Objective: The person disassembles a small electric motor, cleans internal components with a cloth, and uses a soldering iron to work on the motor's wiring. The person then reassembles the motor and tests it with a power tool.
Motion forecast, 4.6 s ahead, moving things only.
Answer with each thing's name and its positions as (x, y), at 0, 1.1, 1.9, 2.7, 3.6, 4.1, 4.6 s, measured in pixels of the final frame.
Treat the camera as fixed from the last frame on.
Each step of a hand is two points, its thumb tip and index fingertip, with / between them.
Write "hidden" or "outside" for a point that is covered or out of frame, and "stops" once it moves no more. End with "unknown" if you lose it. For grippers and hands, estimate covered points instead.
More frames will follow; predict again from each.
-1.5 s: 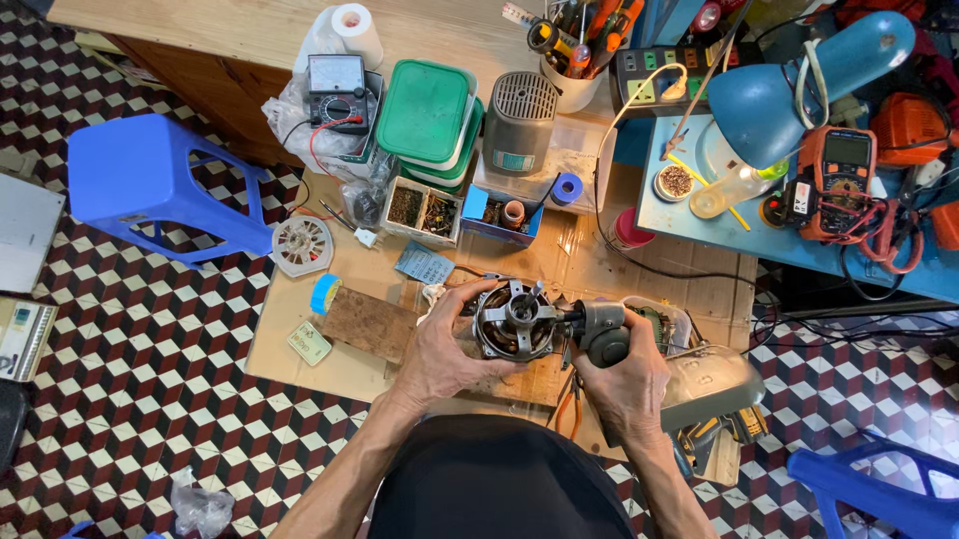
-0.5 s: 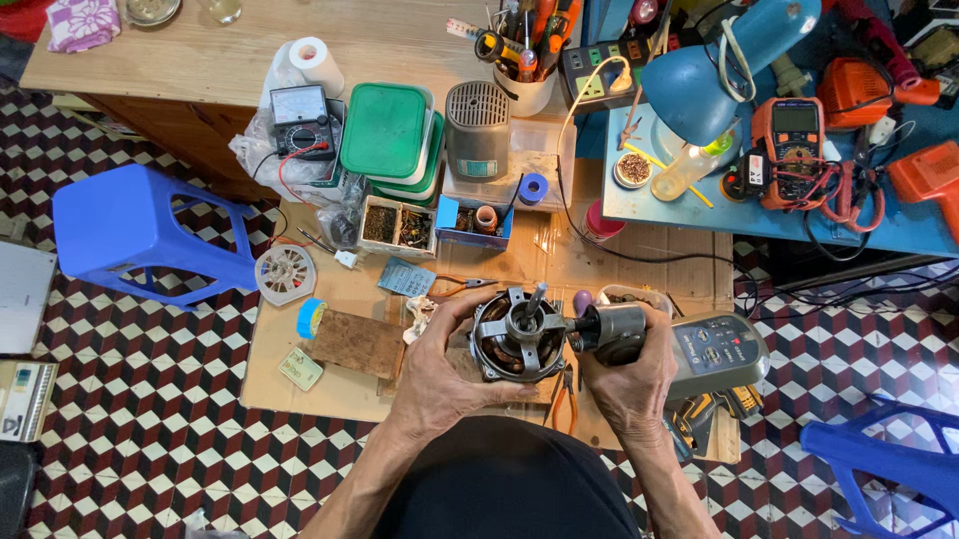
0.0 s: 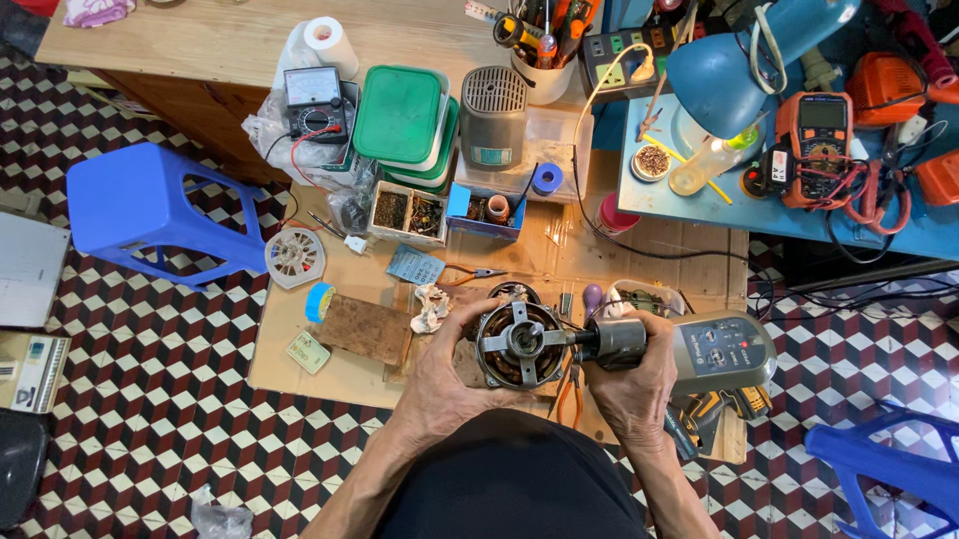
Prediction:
electric fan motor with attached gray base: (523, 344) (517, 348) (507, 348) stops
left hand: (531, 407)/(499, 304) (526, 406)/(495, 314) (515, 402)/(486, 316) stops
right hand: (583, 342)/(631, 315) (567, 353)/(617, 327) (560, 355)/(604, 328) (563, 355)/(604, 325) (562, 359)/(603, 330) (560, 357)/(600, 327) (557, 357)/(595, 326)

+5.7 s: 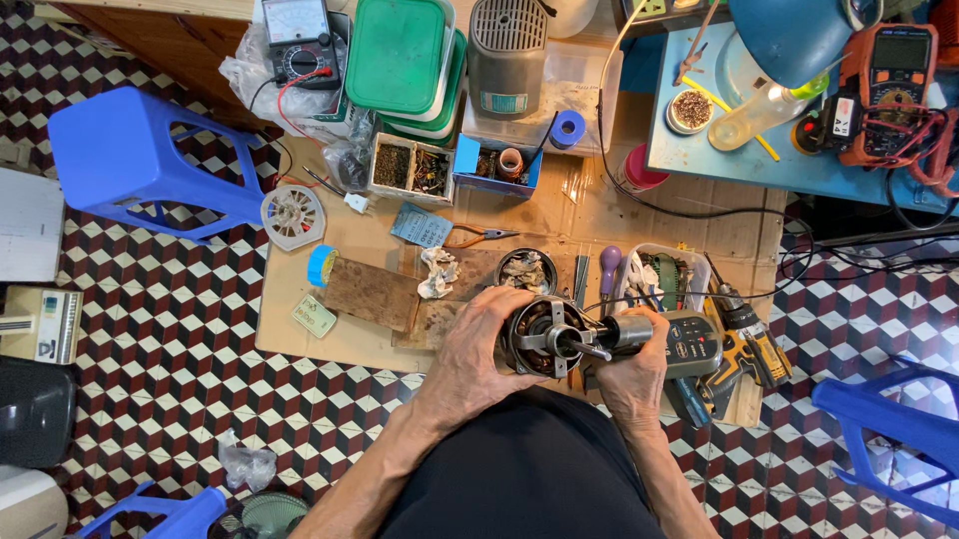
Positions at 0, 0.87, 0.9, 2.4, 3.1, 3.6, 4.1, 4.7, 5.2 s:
electric fan motor with attached gray base: (545, 337) (510, 307) (510, 307) (508, 314) (490, 300) (506, 288) (507, 294) (516, 274) (540, 283)
left hand: (545, 385)/(526, 297) (522, 361)/(488, 279) (521, 361)/(487, 278) (517, 365)/(485, 282) (502, 341)/(471, 273) (517, 327)/(490, 262) (512, 331)/(489, 269) (516, 314)/(487, 233) (408, 323)/(399, 314)
right hand: (581, 345)/(634, 311) (563, 322)/(603, 291) (562, 321)/(602, 290) (558, 324)/(605, 292) (551, 303)/(581, 271) (561, 295)/(591, 264) (567, 302)/(590, 268) (573, 295)/(614, 261) (591, 311)/(635, 284)

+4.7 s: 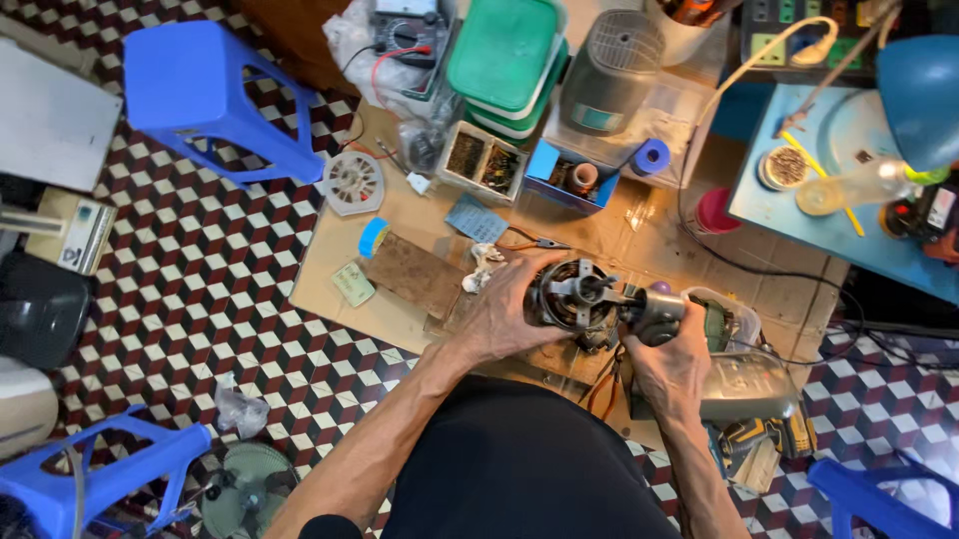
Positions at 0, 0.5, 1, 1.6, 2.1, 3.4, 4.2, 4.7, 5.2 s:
electric fan motor with attached gray base: (572, 295) (588, 307) (584, 311) (581, 309) (580, 327) (589, 338) (580, 360) (572, 341) (578, 330)
cream power cord with plug: (764, 48) (764, 48) (764, 48) (764, 48) (764, 48) (764, 48) (811, 40) (705, 269) (653, 397)
left hand: (568, 337)/(557, 250) (447, 316)/(438, 304) (553, 368)/(532, 277) (563, 364)/(545, 265) (585, 378)/(578, 287) (600, 374)/(572, 304) (573, 355)/(563, 319) (589, 382)/(553, 313) (582, 381)/(562, 301)
right hand: (623, 328)/(671, 304) (636, 347)/(685, 331) (629, 351)/(679, 333) (628, 351)/(676, 331) (626, 357)/(670, 335) (773, 146)/(793, 133) (848, 35)/(857, 43) (743, 325)/(743, 331) (766, 401)/(786, 392)

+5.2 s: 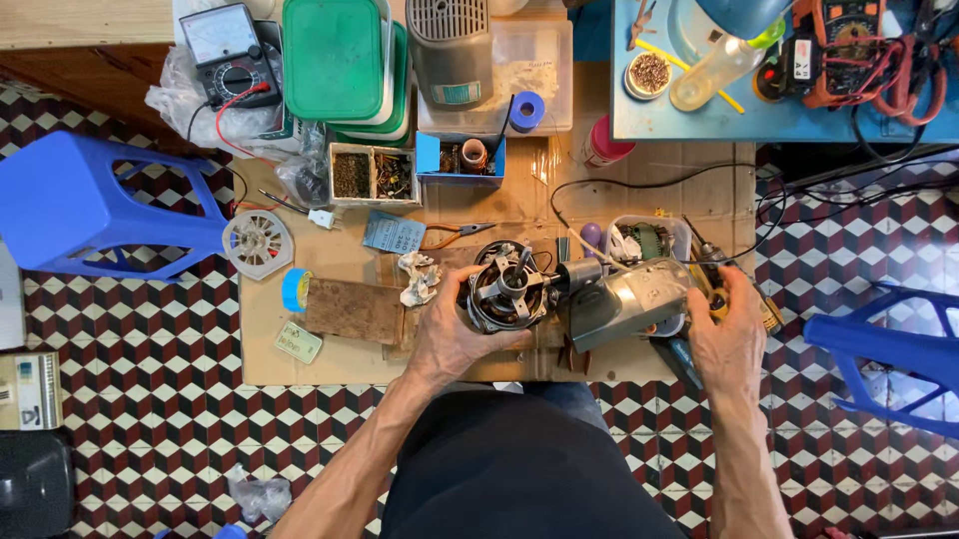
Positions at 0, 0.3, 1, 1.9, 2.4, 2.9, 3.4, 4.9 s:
electric fan motor with attached gray base: (506, 293) (509, 294) (486, 333) (488, 355) (482, 350) (482, 342) (480, 325) (494, 356)
white cleaning tissue: (623, 246) (623, 246) (623, 246) (623, 246) (623, 246) (623, 246) (623, 246) (606, 260)
left hand: (526, 339)/(483, 271) (527, 340)/(486, 264) (500, 382)/(467, 297) (493, 400)/(464, 324) (489, 394)/(463, 316) (489, 391)/(459, 307) (474, 326)/(475, 281) (500, 397)/(470, 314)
right hand: (700, 289)/(716, 273) (556, 271)/(556, 240) (499, 346)/(526, 336) (501, 384)/(538, 390) (528, 384)/(526, 367) (500, 365)/(532, 359) (817, 204)/(721, 184) (614, 250)/(611, 240)

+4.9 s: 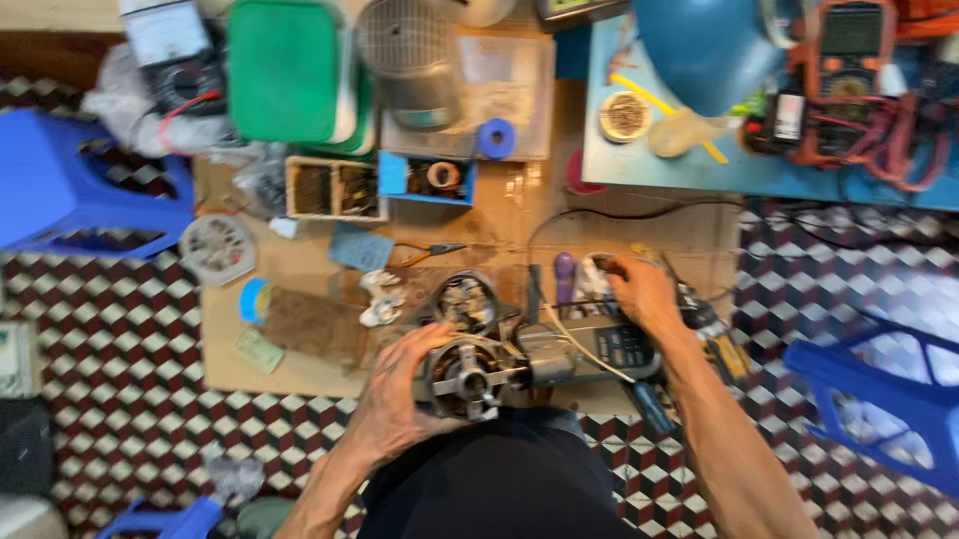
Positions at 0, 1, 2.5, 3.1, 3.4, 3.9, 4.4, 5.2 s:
electric fan motor with attached gray base: (468, 377) (472, 376) (515, 309) (530, 309) (529, 310) (536, 312) (526, 303) (498, 303)
white cleaning tissue: (596, 275) (648, 280) (582, 291) (553, 290) (556, 302) (600, 259) (436, 347) (506, 338)
left hand: (470, 419)/(447, 332) (482, 423)/(452, 328) (525, 358)/(501, 275) (534, 363)/(516, 280) (533, 366)/(516, 279) (533, 369)/(515, 282) (510, 340)/(504, 279) (506, 302)/(493, 283)
right hand: (604, 269)/(602, 257) (677, 272)/(680, 269) (577, 300)/(578, 277) (551, 296)/(556, 281) (563, 307)/(559, 279) (576, 280)/(590, 260) (475, 374)/(471, 347) (525, 341)/(512, 326)

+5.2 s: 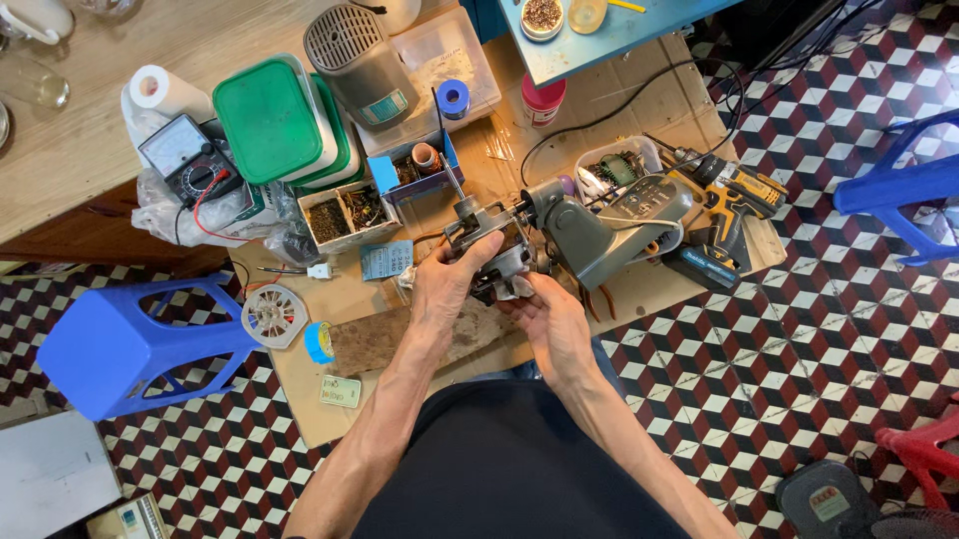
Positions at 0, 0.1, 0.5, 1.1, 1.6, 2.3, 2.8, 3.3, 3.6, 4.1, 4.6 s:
electric fan motor with attached gray base: (491, 255) (491, 253) (494, 258) (487, 267) (487, 256) (489, 256) (490, 255) (490, 249) (486, 255) (460, 273) (473, 279)
white cleaning tissue: (518, 287) (516, 286) (516, 296) (519, 285) (509, 279) (513, 284) (530, 277) (565, 269) (604, 167) (576, 199) (576, 199)
black and orange headlamp: outside outside outside outside outside outside outside outside outside outside (659, 194)
left hand: (493, 243)/(483, 245) (490, 241)/(487, 243) (489, 248)/(489, 250) (465, 247)/(479, 271) (468, 240)/(478, 268) (480, 245)/(489, 257) (483, 246)/(489, 255) (485, 239)/(489, 247) (489, 255)/(474, 264) (473, 294)/(441, 272) (500, 310)/(445, 269)
right hand: (535, 281)/(519, 276) (534, 286)/(520, 279) (511, 292)/(519, 289) (513, 282)/(511, 283) (508, 288)/(508, 284) (514, 288)/(517, 296) (516, 289)/(512, 299) (576, 265)/(568, 253) (616, 163)/(623, 158) outside (674, 173)/(659, 172)

